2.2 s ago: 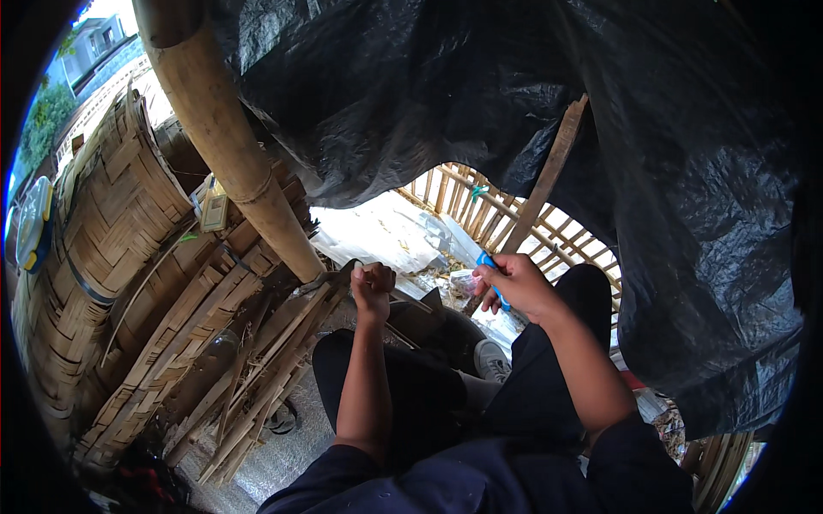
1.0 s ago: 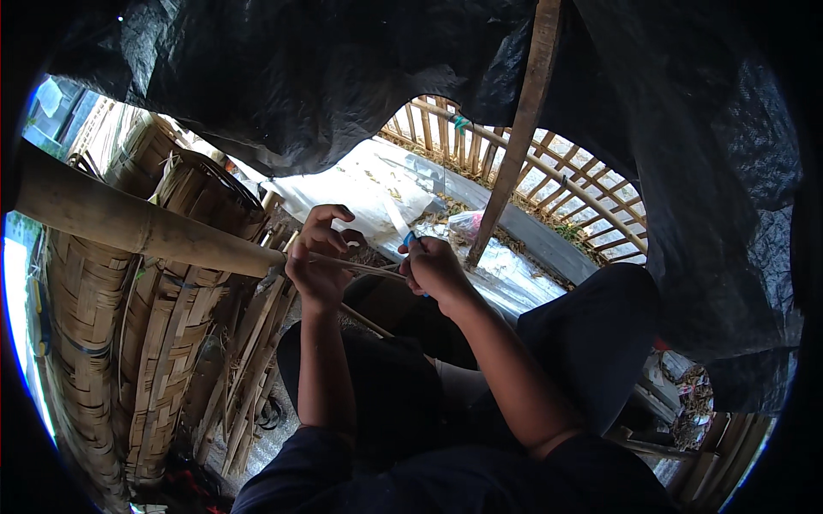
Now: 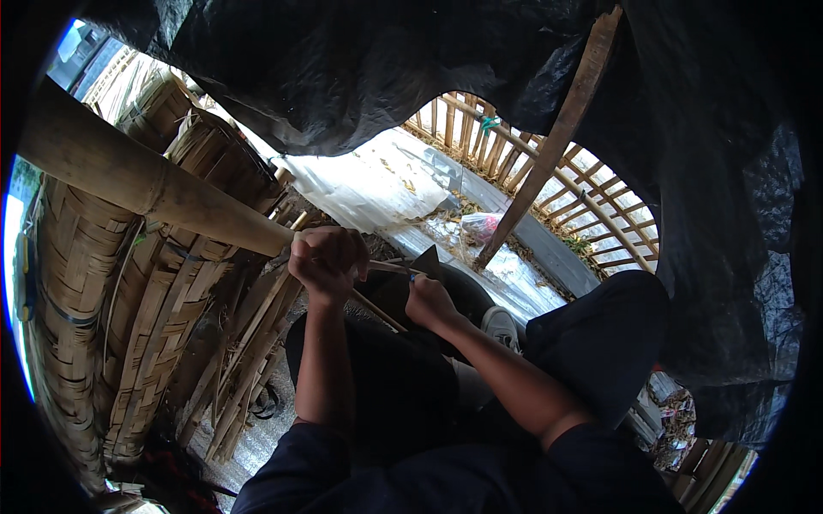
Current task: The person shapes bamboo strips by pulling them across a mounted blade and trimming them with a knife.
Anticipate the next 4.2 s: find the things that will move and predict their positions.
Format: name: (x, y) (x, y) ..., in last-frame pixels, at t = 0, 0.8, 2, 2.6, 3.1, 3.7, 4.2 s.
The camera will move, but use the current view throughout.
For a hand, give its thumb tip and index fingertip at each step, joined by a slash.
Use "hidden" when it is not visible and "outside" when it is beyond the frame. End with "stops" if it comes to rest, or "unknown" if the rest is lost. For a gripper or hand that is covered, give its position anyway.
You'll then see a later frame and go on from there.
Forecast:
blue-handled knife: (413, 275) (390, 271) (398, 273) (375, 267) (390, 270) (405, 273) (383, 274)
thin bamboo strip: (368, 263) (365, 258) (362, 262) (350, 262) (353, 261) (361, 260) (350, 259)
left hand: (289, 237)/(326, 270) (271, 230)/(317, 265) (270, 235)/(311, 270) (264, 236)/(306, 271) (267, 235)/(310, 269) (273, 232)/(312, 272) (256, 235)/(298, 269)
right hand: (407, 283)/(412, 287) (392, 280)/(397, 288) (396, 279)/(400, 289) (378, 275)/(384, 284) (391, 280)/(398, 287) (403, 278)/(407, 287) (392, 280)/(396, 292)

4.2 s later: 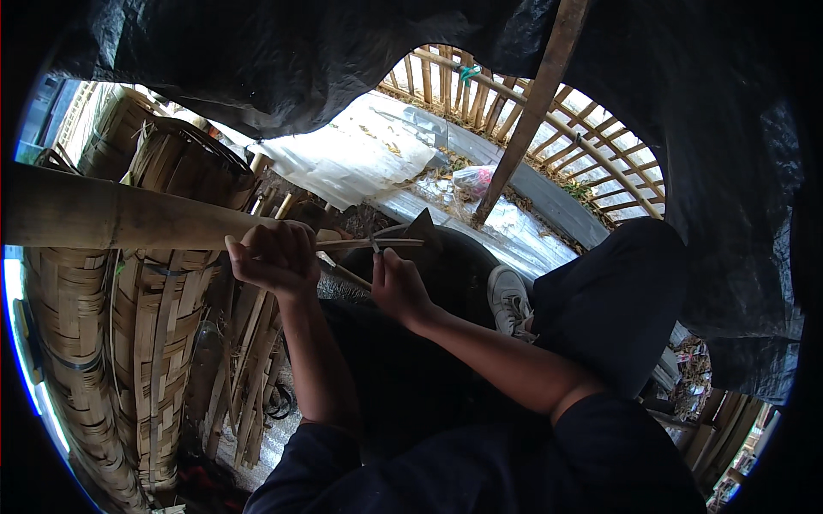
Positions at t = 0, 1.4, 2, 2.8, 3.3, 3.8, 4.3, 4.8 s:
blue-handled knife: (377, 249) (406, 243) (377, 242) (379, 242) (432, 252) (368, 250) (404, 246) (408, 249)
left hand: (223, 237)/(276, 265) (233, 227)/(279, 250) (235, 235)/(279, 256) (228, 237)/(273, 254) (240, 233)/(284, 251) (217, 241)/(258, 256) (219, 234)/(263, 250) (220, 234)/(261, 251)
right hand: (387, 254)/(393, 266) (396, 253)/(401, 256) (381, 248)/(387, 257) (387, 253)/(394, 263) (418, 255)/(425, 261) (377, 254)/(385, 262) (400, 251)/(406, 260) (396, 251)/(404, 260)

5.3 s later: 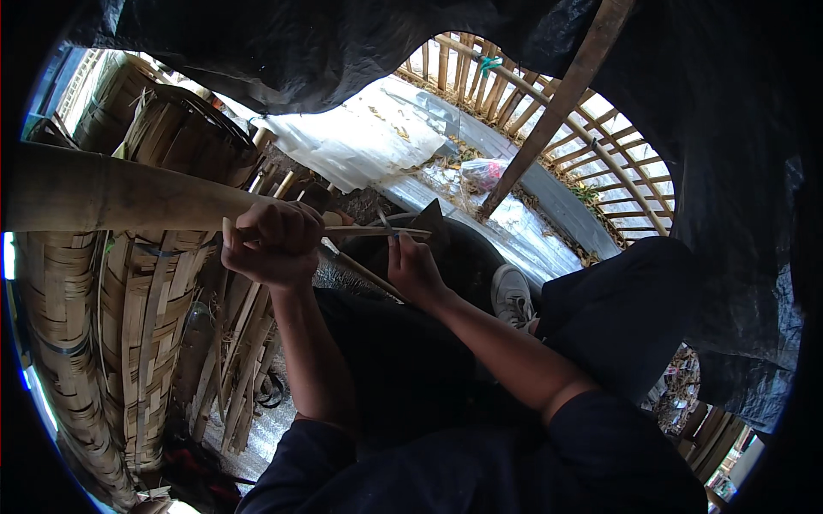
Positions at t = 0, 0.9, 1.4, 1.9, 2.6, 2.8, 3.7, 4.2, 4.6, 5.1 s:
blue-handled knife: (392, 234) (402, 237) (376, 242) (391, 236) (383, 233) (427, 242) (384, 228) (372, 228) (386, 227) (403, 237)
left hand: (219, 224)/(268, 243) (211, 210)/(255, 228) (208, 209)/(253, 227) (215, 208)/(263, 228) (213, 209)/(260, 230) (217, 206)/(263, 228) (219, 205)/(263, 227) (227, 195)/(272, 220) (234, 194)/(277, 218) (249, 191)/(293, 219)
right hand: (398, 240)/(402, 250) (401, 242)/(407, 247) (379, 248)/(388, 252) (393, 246)/(400, 248) (388, 241)/(394, 247) (423, 250)/(428, 254) (390, 236)/(394, 244) (377, 234)/(383, 243) (385, 233)/(389, 243) (399, 239)/(401, 245)

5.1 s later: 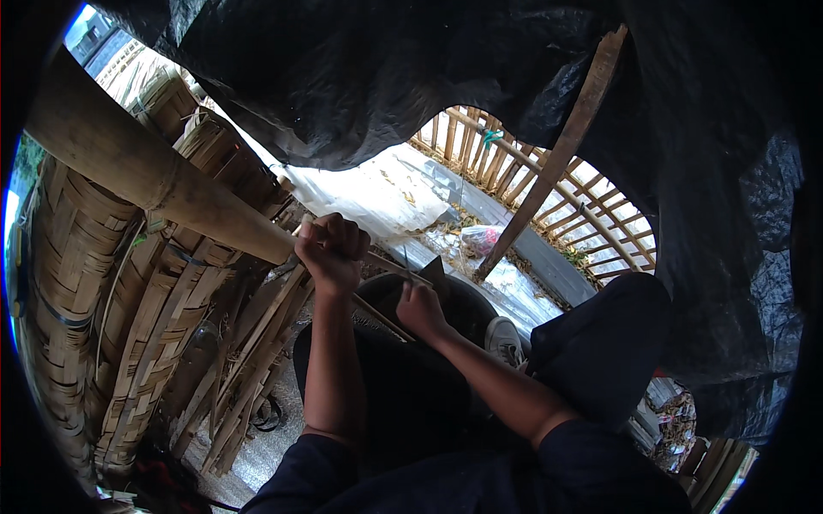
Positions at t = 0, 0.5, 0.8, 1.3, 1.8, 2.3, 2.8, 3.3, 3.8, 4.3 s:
blue-handled knife: (410, 283) (383, 270) (429, 285) (422, 283) (382, 269) (386, 263) (392, 263) (397, 267) (383, 273) (393, 266)
left hand: (299, 216)/(328, 247) (283, 220)/(314, 248) (290, 217)/(321, 246) (278, 219)/(307, 247) (277, 216)/(307, 245) (281, 212)/(310, 239) (305, 216)/(332, 247) (297, 220)/(329, 247) (287, 220)/(318, 247) (289, 216)/(326, 246)
right hand: (406, 284)/(407, 291) (392, 275)/(393, 287) (417, 283)/(419, 294) (418, 284)/(419, 292) (383, 275)/(385, 281) (383, 265)/(390, 278) (391, 275)/(397, 277) (393, 279)/(395, 279) (387, 284)/(390, 287) (391, 269)/(395, 280)

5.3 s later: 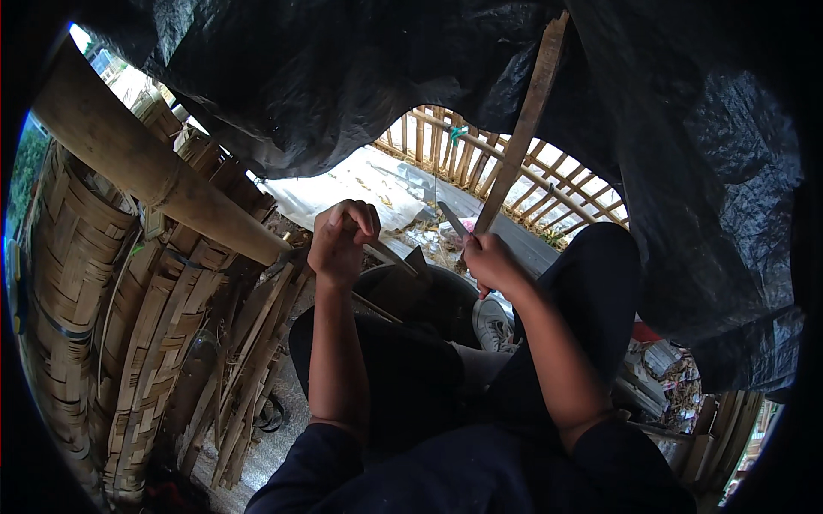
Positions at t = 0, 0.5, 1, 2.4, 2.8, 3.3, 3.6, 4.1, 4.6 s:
blue-handled knife: (465, 236) (460, 244) (451, 245) (445, 247) (444, 251) (383, 248) (364, 248) (349, 254) (362, 252)
thin bamboo strip: (381, 247) (381, 252) (371, 234) (368, 246) (371, 249) (373, 248) (364, 243) (349, 235) (348, 231)
left hand: (330, 219)/(366, 225) (344, 213)/(385, 226) (334, 192)/(377, 178) (300, 218)/(334, 229) (308, 226)/(342, 238) (335, 228)/(349, 245) (275, 242)/(318, 243) (258, 218)/(293, 231) (250, 220)/(293, 225)
right hand: (466, 237)/(470, 262) (456, 239)/(458, 261) (450, 242)/(452, 263) (446, 246)/(438, 261) (445, 248)/(438, 262) (390, 253)/(389, 261) (364, 267)/(371, 263) (351, 276)/(357, 268) (369, 267)/(371, 258)

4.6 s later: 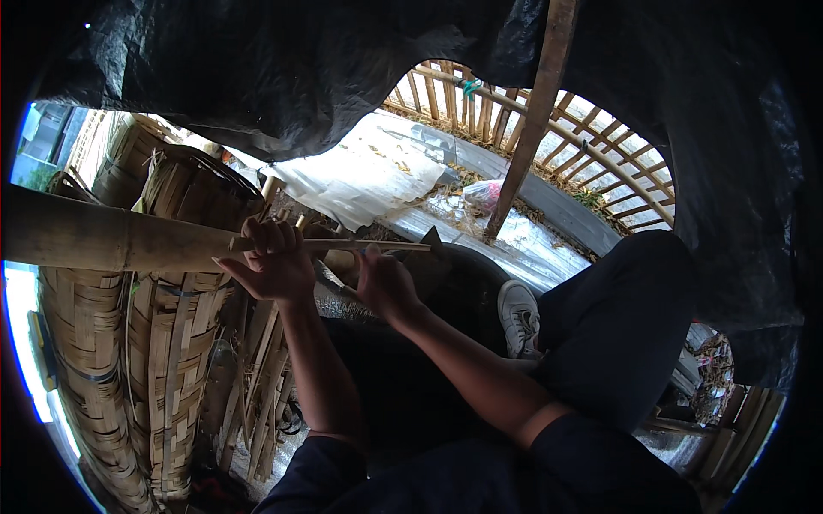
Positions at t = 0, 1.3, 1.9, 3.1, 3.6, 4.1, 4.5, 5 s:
blue-handled knife: (360, 252) (405, 249) (387, 248) (417, 242) (410, 241) (414, 244) (431, 227) (355, 237)
left hand: (216, 254)/(262, 250) (211, 245)/(262, 243) (214, 243)/(263, 242) (214, 237)/(263, 237) (214, 242)/(263, 241) (224, 231)/(269, 238) (233, 236)/(270, 232) (252, 233)/(291, 245)
right hand: (370, 269)/(372, 257) (402, 260)/(406, 260) (394, 255)/(397, 260) (404, 247)/(409, 252) (401, 245)/(406, 253) (409, 243)/(415, 252) (426, 225)/(431, 236) (355, 245)/(362, 255)

